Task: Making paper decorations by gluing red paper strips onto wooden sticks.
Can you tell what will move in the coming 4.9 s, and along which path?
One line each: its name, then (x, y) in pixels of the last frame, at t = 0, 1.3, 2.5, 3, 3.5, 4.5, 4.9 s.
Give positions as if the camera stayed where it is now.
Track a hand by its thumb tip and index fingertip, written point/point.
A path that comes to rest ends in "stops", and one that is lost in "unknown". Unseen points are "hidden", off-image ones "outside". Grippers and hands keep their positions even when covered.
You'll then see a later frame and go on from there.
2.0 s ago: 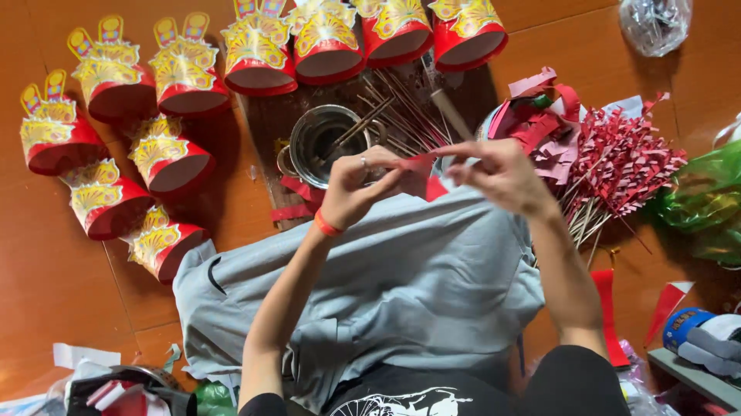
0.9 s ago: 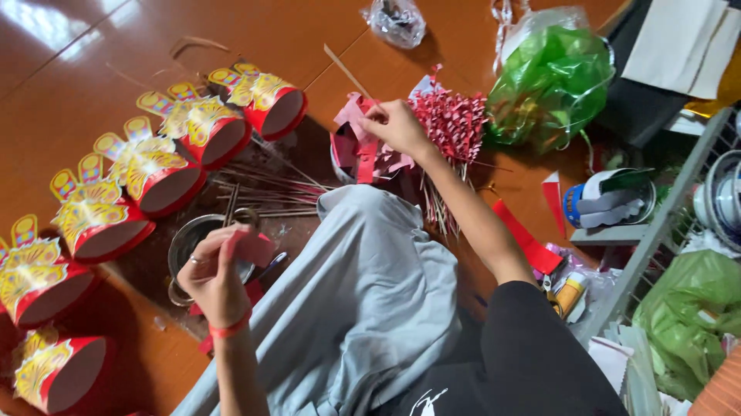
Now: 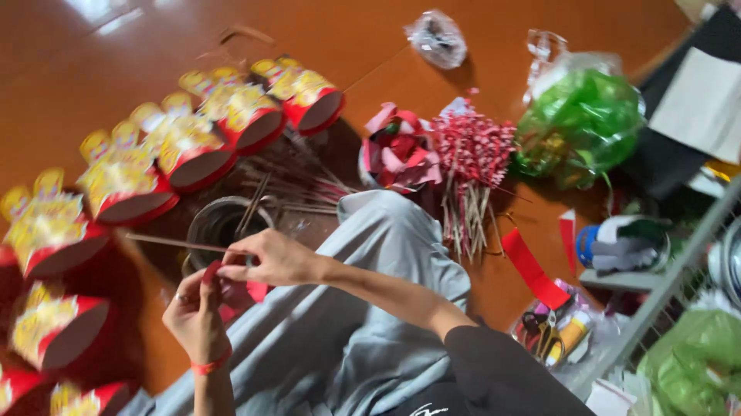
thin wooden stick: (197, 246) (297, 231) (291, 229) (242, 231) (195, 310) (195, 278) (182, 276)
red fringed paper strip: (222, 281) (123, 301) (162, 300) (210, 325) (208, 317) (208, 284) (183, 280)
left hand: (205, 278)/(208, 270) (141, 309)/(91, 298) (160, 319)/(138, 291) (205, 336)/(194, 287) (208, 321)/(207, 310) (199, 294)/(208, 284) (168, 296)/(163, 287)
right hand: (226, 275)/(226, 265) (266, 248)/(255, 251) (289, 238)/(276, 238) (247, 234)/(235, 235) (218, 312)/(214, 316) (216, 281)/(205, 280) (213, 287)/(200, 286)

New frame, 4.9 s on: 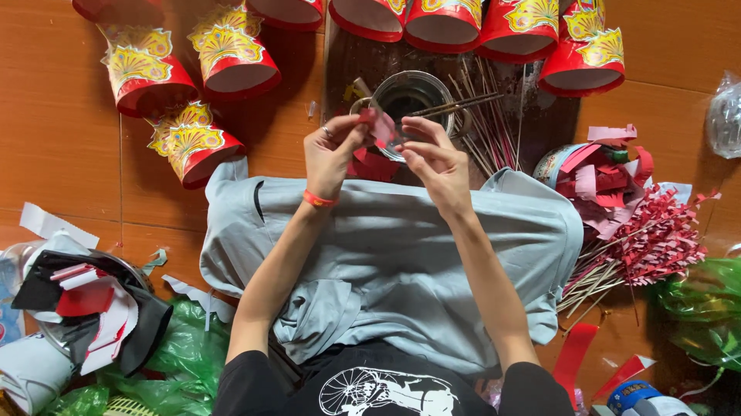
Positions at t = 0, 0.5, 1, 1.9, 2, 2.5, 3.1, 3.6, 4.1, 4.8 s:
thin wooden stick: (394, 127) (386, 158) (415, 140) (376, 131) (372, 128) (363, 151) (357, 167) (370, 164) (388, 181) (386, 182)
red fringed paper strip: (380, 127) (349, 98) (376, 132) (414, 132) (414, 131) (430, 120) (397, 150) (421, 153) (440, 147) (433, 146)
left hand: (360, 128)/(363, 118) (333, 109)/(344, 102) (363, 138)/(381, 130) (375, 137)/(379, 131) (373, 135)/(380, 129) (367, 144)/(373, 138) (387, 157)/(388, 152) (372, 152)/(403, 146) (404, 176)/(415, 143) (402, 178)/(415, 144)
right hand: (403, 158)/(396, 148) (396, 173)/(387, 168) (416, 150)/(408, 147) (393, 158)/(392, 145) (397, 157)/(394, 144) (421, 145)/(434, 111) (400, 164)/(401, 153) (424, 152)/(423, 146) (447, 141)/(438, 134) (440, 147)/(432, 140)

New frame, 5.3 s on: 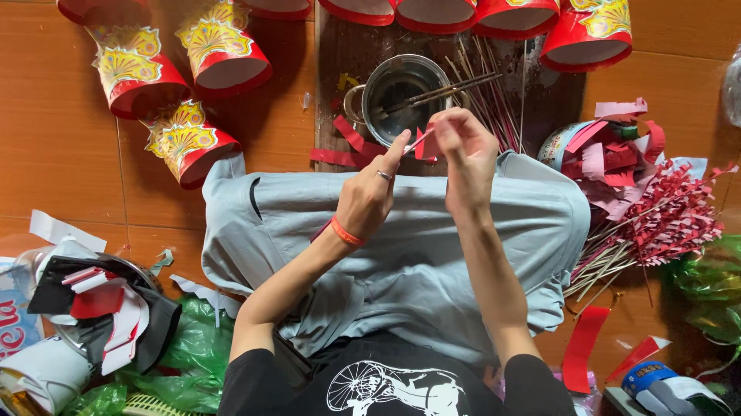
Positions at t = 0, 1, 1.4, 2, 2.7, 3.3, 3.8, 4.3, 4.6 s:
thin wooden stick: (375, 179) (375, 184) (375, 184) (377, 185) (375, 182) (376, 180) (392, 177) stops
red fringed paper strip: (428, 141) (434, 150) (431, 147) (436, 142) (435, 134) (436, 131) (421, 123) (434, 131) (433, 134)
left hand: (389, 168)/(402, 132) (385, 179)/(413, 135) (383, 187)/(407, 134) (397, 172)/(409, 136) (392, 172)/(405, 139) (402, 172)/(408, 139) (400, 176)/(411, 176) stops
right hand: (438, 125)/(435, 124) (430, 134)/(435, 136) (433, 134)/(431, 131) (437, 135)/(438, 129) (439, 134)/(436, 128) (443, 129)/(441, 126) (443, 136)/(438, 132) (433, 144)/(436, 134) (427, 148)/(427, 142)

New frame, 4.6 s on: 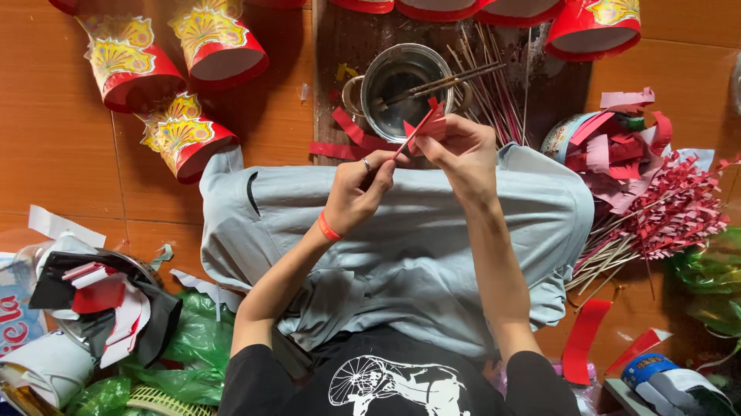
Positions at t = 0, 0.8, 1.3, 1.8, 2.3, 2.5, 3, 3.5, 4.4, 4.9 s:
thin wooden stick: (388, 164) (384, 160) (415, 143) (417, 143) (408, 137) (406, 137) (403, 127) (401, 125) (403, 124) (410, 128)
red fringed paper strip: (426, 122) (429, 115) (470, 91) (467, 97) (457, 89) (455, 86) (445, 80) (442, 78) (440, 82) (449, 88)
left hand: (392, 164)/(405, 161) (393, 157)/(402, 150) (392, 168)/(398, 183) (392, 167)/(403, 181) (385, 160)/(398, 175) (386, 159)/(398, 173) (383, 152)/(401, 158) (386, 152)/(398, 150) (388, 146)/(394, 130) (380, 157)/(394, 152)
right hand: (421, 137)/(421, 130) (416, 132)/(415, 121) (453, 114)/(448, 107) (453, 124)/(443, 131) (446, 127)/(436, 130) (442, 130)/(432, 133) (434, 127)/(425, 118) (430, 132)/(423, 132) (406, 139)/(404, 130) (426, 134)/(423, 129)

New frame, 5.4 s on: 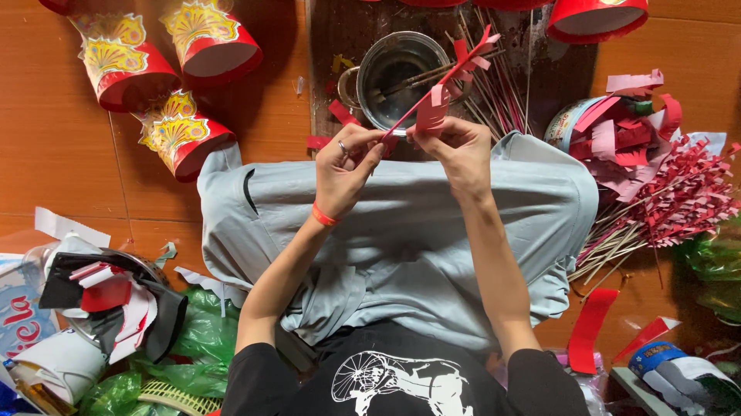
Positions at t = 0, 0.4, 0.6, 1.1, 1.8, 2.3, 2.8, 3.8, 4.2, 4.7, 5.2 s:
thin wooden stick: (405, 118) (405, 126) (406, 127) (410, 131) (406, 118) (404, 117) (400, 126) (465, 96) (463, 91) (457, 93) (398, 116)
red fringed paper strip: (446, 81) (440, 87) (443, 87) (449, 92) (442, 81) (434, 86) (437, 86) (504, 64) (512, 50) (506, 47) (419, 59)
left hand: (382, 147)/(385, 133) (387, 147)/(390, 135) (385, 144)/(389, 135) (382, 153)/(389, 148) (377, 145)/(381, 136) (381, 149)/(375, 140) (386, 155)/(378, 146) (392, 160)/(404, 156) (392, 155)/(400, 145) (393, 154)/(394, 137) (371, 130)/(386, 121)
right hand: (420, 132)/(417, 128) (406, 140)/(406, 131) (400, 141)/(401, 134) (414, 138)/(414, 132) (410, 141)/(415, 118) (393, 148)/(394, 138) (394, 143)/(395, 138) (457, 109)/(457, 109) (453, 106)/(451, 106) (453, 102)/(447, 101) (403, 124)/(400, 125)

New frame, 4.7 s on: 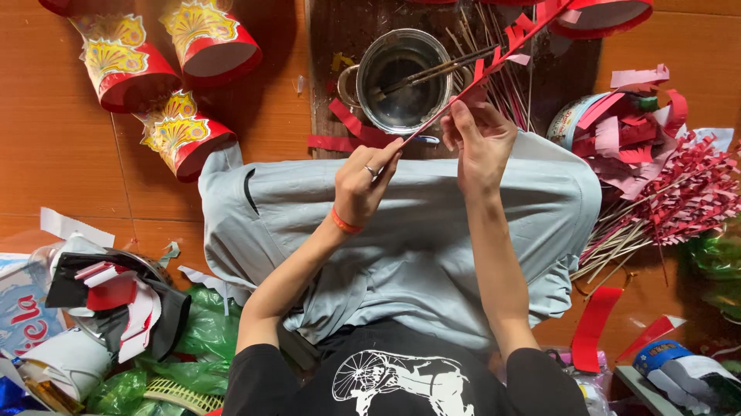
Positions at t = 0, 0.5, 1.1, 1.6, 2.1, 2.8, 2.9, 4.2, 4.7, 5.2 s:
thin wooden stick: (463, 94) (403, 116) (369, 116) (338, 111) (338, 110) (340, 105) (341, 104) (318, 108) (695, 159) (637, 208)
red fringed paper strip: (513, 47) (425, 60) (386, 63) (352, 48) (353, 46) (352, 41) (352, 40) (268, 45) outside (698, 175)
left hand: (398, 155)/(399, 138) (376, 131)/(391, 121) (357, 129)/(364, 130) (336, 107)/(343, 106) (337, 105)/(344, 105) (334, 100)/(345, 99) (335, 103)/(345, 100) (300, 97)/(330, 97) (314, 86)/(356, 86) (329, 89)/(359, 88)
right hand: (459, 103)/(453, 102) (409, 125)/(405, 125) (375, 134)/(369, 124) (389, 95)/(380, 82) (382, 94)/(382, 91) (360, 132)/(341, 100) (362, 131)/(344, 99) (363, 152)/(339, 167) (695, 154)/(684, 153) (628, 208)/(648, 205)

